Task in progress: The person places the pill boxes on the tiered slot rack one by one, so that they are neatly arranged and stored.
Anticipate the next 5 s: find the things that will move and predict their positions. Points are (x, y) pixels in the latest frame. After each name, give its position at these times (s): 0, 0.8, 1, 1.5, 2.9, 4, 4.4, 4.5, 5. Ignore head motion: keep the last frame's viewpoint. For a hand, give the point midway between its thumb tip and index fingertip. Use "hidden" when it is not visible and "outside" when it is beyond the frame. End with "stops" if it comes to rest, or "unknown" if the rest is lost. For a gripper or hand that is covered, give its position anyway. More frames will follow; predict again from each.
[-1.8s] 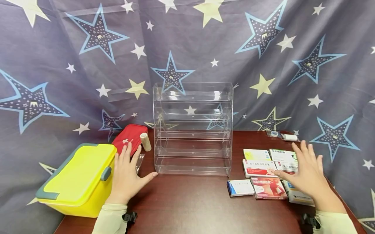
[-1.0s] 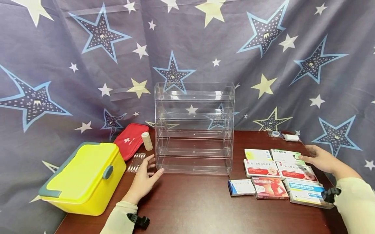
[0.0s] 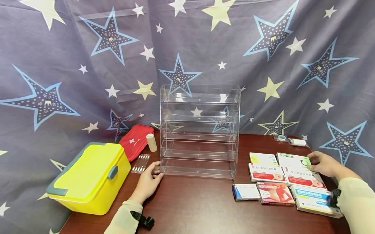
green and white pill box: (294, 161) (296, 149) (295, 130) (248, 85) (182, 89) stops
right hand: (303, 162) (303, 149) (303, 133) (259, 87) (192, 86) (221, 89) (260, 128) (261, 137) (266, 152)

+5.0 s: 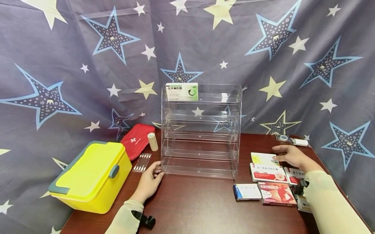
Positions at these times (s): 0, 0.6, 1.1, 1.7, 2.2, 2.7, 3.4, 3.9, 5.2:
yellow and white pill box: (264, 158) (264, 159) (265, 158) (265, 158) (267, 151) (273, 119) (231, 75) (216, 83) (214, 93)
right hand: (267, 152) (268, 157) (269, 157) (269, 157) (273, 148) (282, 121) (243, 77) (227, 81) (223, 89)

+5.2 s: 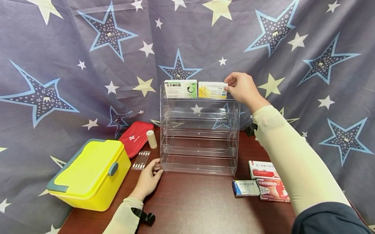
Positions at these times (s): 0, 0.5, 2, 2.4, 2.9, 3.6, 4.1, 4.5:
red and white pill box: (297, 174) (297, 174) (297, 174) (297, 174) (307, 176) stops
right hand: (222, 86) (222, 86) (302, 159) (307, 167) (308, 170) (311, 172) (313, 171) (316, 171)

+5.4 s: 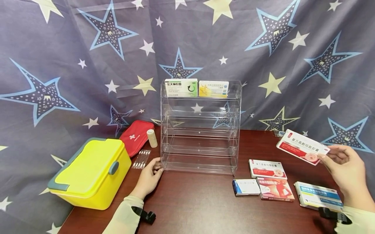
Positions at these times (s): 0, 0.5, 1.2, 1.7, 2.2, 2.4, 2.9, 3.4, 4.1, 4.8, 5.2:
red and white pill box: (303, 147) (274, 126) (224, 103) (199, 99) (188, 100) (184, 103) (182, 106) stops
right hand: (318, 151) (291, 127) (239, 102) (212, 97) (199, 97) (195, 99) (194, 102) (194, 102) (225, 111) (268, 154) (270, 160)

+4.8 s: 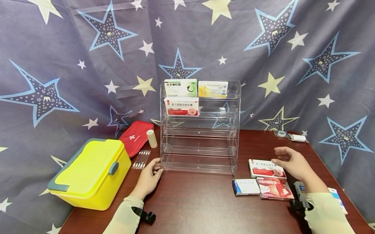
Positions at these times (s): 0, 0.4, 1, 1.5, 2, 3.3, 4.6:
red and white pill box: (267, 169) (267, 169) (267, 169) (267, 168) (268, 168) (272, 156) (223, 89)
right hand: (268, 154) (270, 160) (271, 165) (272, 166) (273, 165) (283, 153) (237, 88)

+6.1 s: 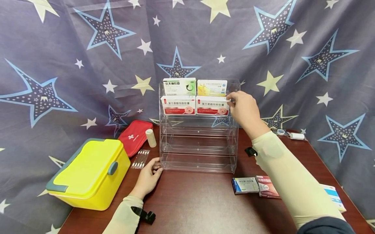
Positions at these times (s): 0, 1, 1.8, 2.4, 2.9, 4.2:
large white and light blue pill box: (333, 198) (333, 198) (333, 198) (333, 198) (317, 195) (318, 196)
right hand: (223, 100) (238, 104) (299, 158) (318, 180) (319, 186) (324, 187)

